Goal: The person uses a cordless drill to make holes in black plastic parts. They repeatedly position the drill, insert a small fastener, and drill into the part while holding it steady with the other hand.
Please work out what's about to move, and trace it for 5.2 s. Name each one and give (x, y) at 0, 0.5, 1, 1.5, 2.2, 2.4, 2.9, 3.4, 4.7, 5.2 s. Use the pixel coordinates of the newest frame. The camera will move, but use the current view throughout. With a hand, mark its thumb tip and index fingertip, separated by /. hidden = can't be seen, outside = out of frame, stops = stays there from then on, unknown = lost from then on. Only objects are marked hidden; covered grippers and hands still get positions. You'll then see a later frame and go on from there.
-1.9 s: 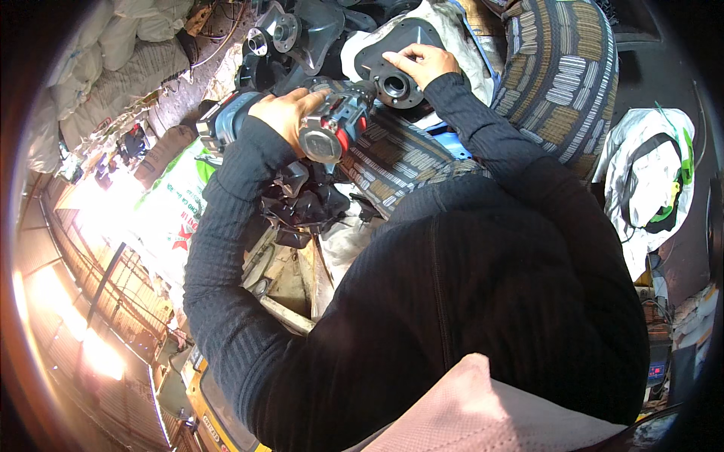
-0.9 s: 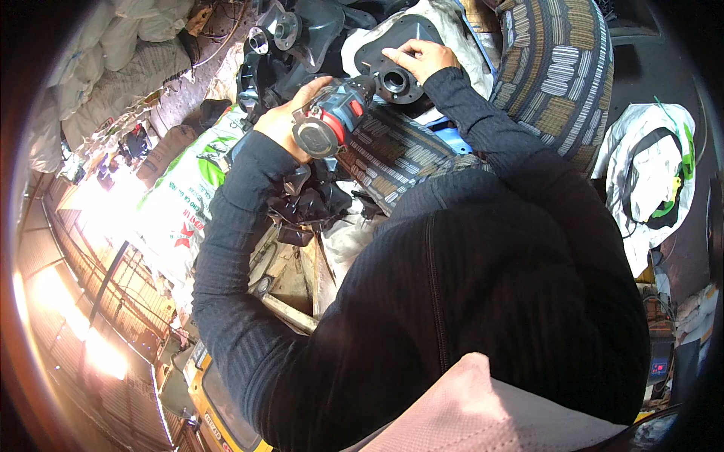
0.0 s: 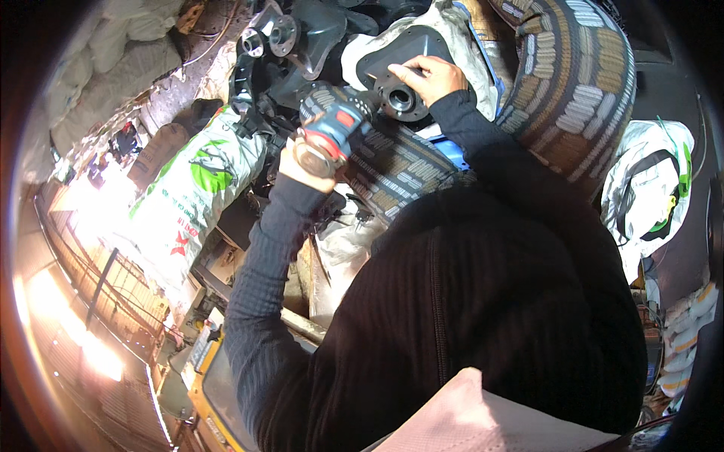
blue and red cordless drill: (333, 133) (416, 201) (403, 204) stops
black plastic horn with flange: (403, 72) (417, 64) (273, 138) (303, 84) hidden hidden hidden hidden hidden hidden
black plastic horn: hidden hidden hidden hidden (445, 214) (445, 214) (463, 211) (425, 208) (369, 142) (422, 86)
left hand: (339, 154)/(335, 132) (400, 220)/(391, 188) (280, 153)/(295, 148) (296, 105)/(305, 96) (470, 190)/(471, 180) (469, 182)/(470, 173) (429, 184)/(427, 178) (445, 189)/(444, 183) (335, 118)/(337, 116) (386, 101)/(371, 89)
right hand: (395, 72)/(407, 69) (417, 46)/(432, 51) (282, 118)/(300, 119) unknown

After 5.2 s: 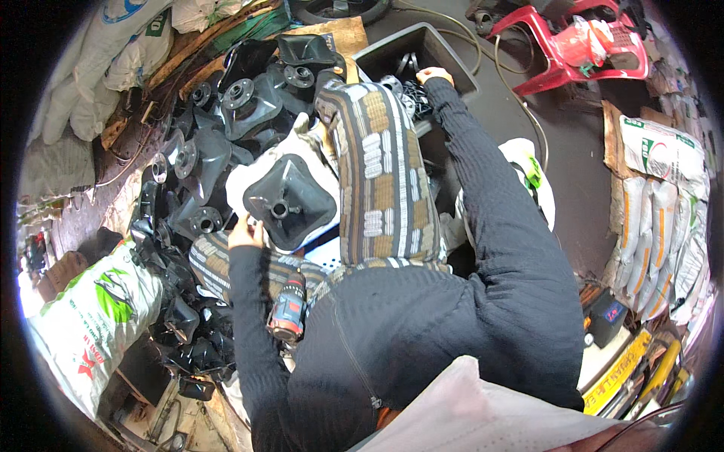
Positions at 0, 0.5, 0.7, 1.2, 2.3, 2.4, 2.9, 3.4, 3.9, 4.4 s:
blue and red cordless drill: (288, 307) (288, 307) (288, 307) (298, 307) (260, 303) (257, 306) (255, 315) (230, 293) (226, 258) (213, 244)
round black flange with holes: hidden hidden (388, 63) (287, 193) (269, 217) stops
left hand: (261, 225)/(248, 216) (250, 247)/(242, 235) (247, 256)/(241, 244) (280, 326)/(277, 305) (276, 316)/(267, 299) (272, 316)/(266, 301) (268, 318)/(261, 298) (250, 304)/(242, 288) (243, 277)/(223, 256) (227, 266)/(222, 235)
right hand: (416, 76)/(423, 74) (440, 57)/(449, 56) (406, 59)/(402, 49) (298, 174)/(305, 171) (290, 212)/(271, 215) (288, 212)/(271, 214) (285, 225)/(271, 231) (306, 183)/(304, 184) (283, 194)/(291, 197) (275, 195)/(284, 199)

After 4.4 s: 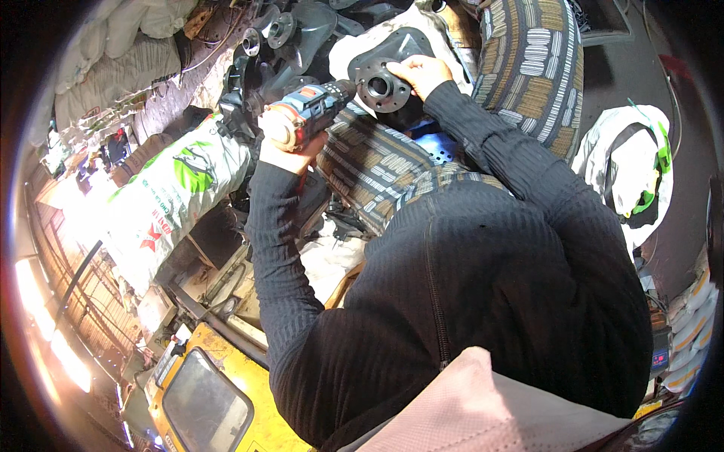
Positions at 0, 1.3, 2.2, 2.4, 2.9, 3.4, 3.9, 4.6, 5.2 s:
blue and red cordless drill: (305, 113) (322, 123) (348, 151) (350, 151) (354, 147) (351, 150) (330, 110) (348, 107) (340, 131)
left hand: (319, 138)/(316, 103) (323, 145)/(314, 117) (376, 170)/(371, 142) (375, 168)/(373, 143) (372, 166)/(373, 139) (371, 164)/(369, 131) (343, 138)/(332, 105) (349, 125)/(347, 91) (340, 156)/(340, 117)
right hand: (388, 69)/(398, 75) (398, 81)/(407, 83) (427, 64)/(410, 60) (423, 64)/(405, 61) (417, 63)/(401, 67) (420, 71)/(406, 81) (402, 79)/(409, 79) (404, 87)/(408, 87) (430, 78)/(419, 63)

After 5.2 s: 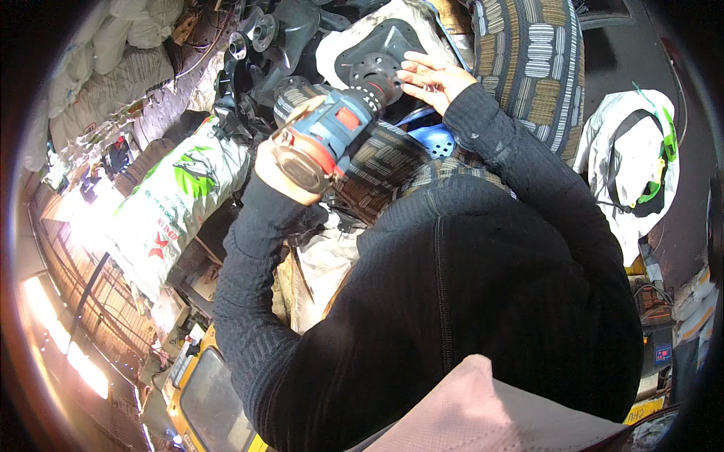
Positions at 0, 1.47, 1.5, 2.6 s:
blue and red cordless drill: (328, 136) (337, 156) (337, 152) (357, 129)
left hand: (330, 162)/(325, 122) (341, 175)/(341, 136) (341, 175)/(338, 136) (346, 141)/(346, 108)
right hand: (419, 71)/(408, 56) (427, 80)/(412, 75) (427, 80)/(413, 75) (395, 74)/(398, 83)

